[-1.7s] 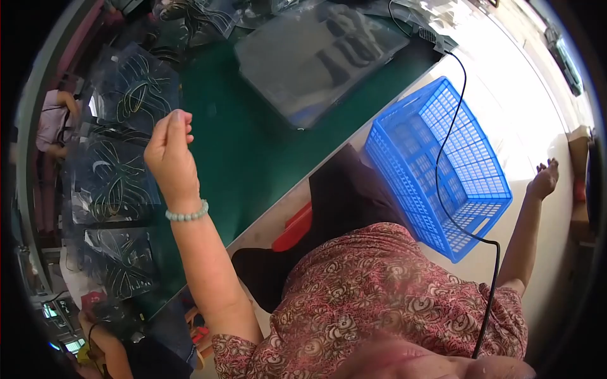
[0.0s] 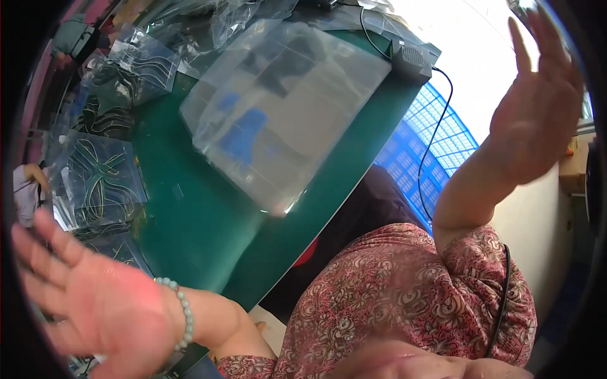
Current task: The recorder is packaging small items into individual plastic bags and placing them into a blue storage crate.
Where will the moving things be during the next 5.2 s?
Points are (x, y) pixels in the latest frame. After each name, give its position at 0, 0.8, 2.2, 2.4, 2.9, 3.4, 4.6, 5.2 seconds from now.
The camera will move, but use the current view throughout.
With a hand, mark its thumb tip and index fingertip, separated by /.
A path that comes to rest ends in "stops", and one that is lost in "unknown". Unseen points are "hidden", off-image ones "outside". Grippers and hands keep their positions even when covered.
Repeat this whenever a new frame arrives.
clear plastic folding box: (280, 114) (280, 114) (276, 114) (264, 132) (126, 241) (176, 239) (200, 246) (188, 248)

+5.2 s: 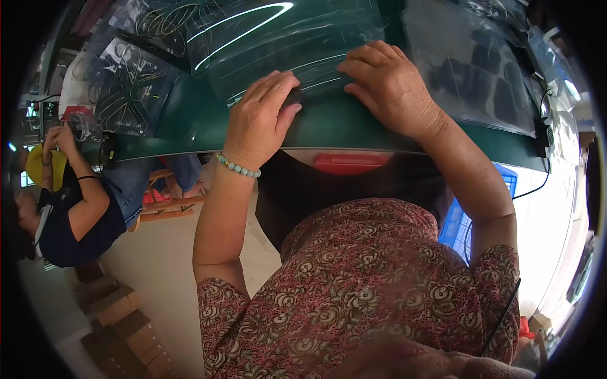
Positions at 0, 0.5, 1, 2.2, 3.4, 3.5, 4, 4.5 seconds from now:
clear plastic folding box: (294, 52) (313, 67) (307, 76) (293, 90) (297, 77) (300, 69) (298, 79) (288, 96)
left hand: (295, 103)/(296, 79) (285, 96)/(280, 67) (282, 93)/(267, 96) (320, 147)/(326, 121) (329, 119)/(319, 95) (334, 104)/(322, 74) (340, 141)/(331, 104) (363, 169)/(365, 145)
right hand: (355, 87)/(346, 65) (371, 73)/(364, 51) (379, 72)/(390, 72) (273, 86)/(251, 48) (262, 56)/(272, 24) (263, 52)/(272, 21) unknown

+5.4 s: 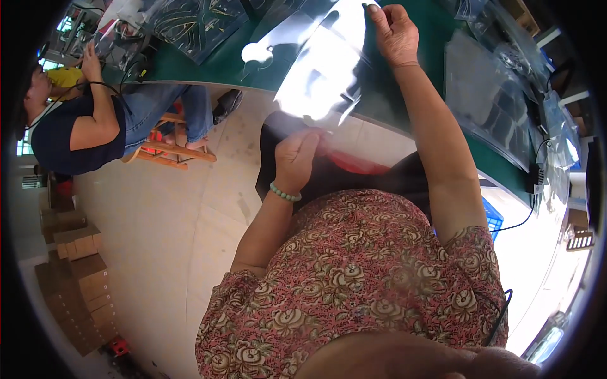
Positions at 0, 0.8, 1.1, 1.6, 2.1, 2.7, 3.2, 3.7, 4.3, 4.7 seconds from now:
clear plastic folding box: (318, 66) (310, 149) (317, 152) (318, 158) (314, 153) (314, 167) (303, 152) (267, 145) (286, 150) (307, 164)
left hand: (308, 135)/(317, 129) (295, 146)/(294, 135) (287, 162)/(301, 140) (295, 172)/(295, 155) (288, 182)/(287, 178) (258, 196)/(249, 183) (276, 192)/(266, 192) (313, 144)/(303, 153) (252, 169)/(241, 129) (246, 177)/(242, 171)
right hand: (370, 7)/(382, 18) (348, 181)/(347, 156) (353, 151)/(346, 136) (349, 156)/(338, 137) (362, 169)/(341, 161) (355, 149)/(360, 145) (324, 132)/(335, 107) (323, 148)/(270, 134) (335, 126)/(321, 122) (360, 123)/(355, 106)

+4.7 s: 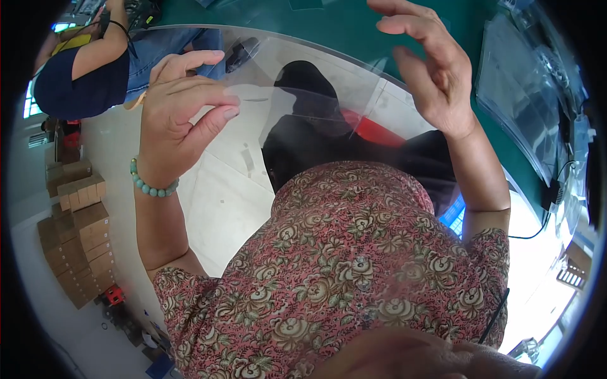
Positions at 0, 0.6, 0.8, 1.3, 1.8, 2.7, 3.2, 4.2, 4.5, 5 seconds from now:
clear plastic folding box: (308, 99) (329, 101) (329, 111) (327, 119) (335, 127) (317, 121) (298, 103) (289, 100) (260, 115) (271, 94)
left hand: (233, 111)/(228, 104) (271, 106)/(285, 61) (257, 108)/(280, 72) (287, 115)/(287, 97) (294, 149)/(283, 136) (257, 186)/(250, 146) (260, 115)/(261, 104) (273, 145)/(261, 126) (157, 102)/(144, 35) (169, 84)/(141, 44)
right hand: (385, 59)/(380, 35) (373, 83)/(375, 74) (366, 97)/(359, 84) (362, 136)/(362, 106) (368, 145)/(372, 136) (338, 167)/(315, 147) (370, 151)/(329, 88) (339, 145)/(339, 134) (360, 153)/(359, 142) (367, 71)/(358, 2)

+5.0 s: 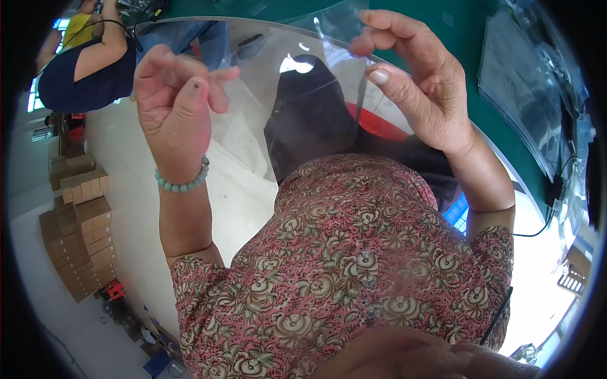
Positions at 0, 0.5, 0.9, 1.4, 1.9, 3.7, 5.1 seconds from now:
clear plastic folding box: (289, 99) (328, 118) (333, 123) (349, 131) (350, 134) (353, 147) (398, 91)
left hand: (196, 85)/(172, 47) (279, 116)/(272, 90) (299, 134)/(297, 106) (309, 159)/(304, 152) (324, 160)/(314, 143) (354, 205)/(335, 190) (308, 99)/(333, 15)
right hand: (372, 83)/(366, 21) (374, 96)/(372, 71) (380, 139)/(380, 110) (390, 160)/(401, 149) (387, 163)/(403, 153) (364, 102)/(334, 71) (446, 12)/(432, 19)

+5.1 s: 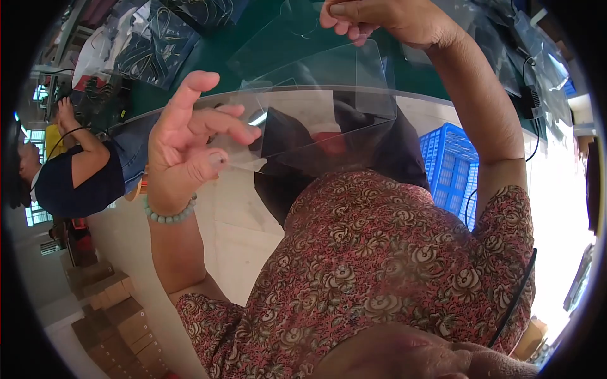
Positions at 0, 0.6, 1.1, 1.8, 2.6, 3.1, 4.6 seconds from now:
clear plastic folding box: (318, 109) (302, 113) (284, 120) (309, 136) (318, 156) (316, 160) (375, 102)
left hand: (240, 158)/(227, 76) (226, 110)/(219, 94) (264, 212)/(282, 179) (344, 117)/(348, 101) (327, 119)/(329, 103) (326, 121)/(330, 113) (373, 85)/(370, 68)
right hand: (329, 8)/(322, 22) (335, 57)/(324, 42) (342, 58)/(332, 49) (347, 81)/(337, 62) (338, 81)/(345, 100) (339, 104)/(344, 115) (411, 168)/(420, 92)

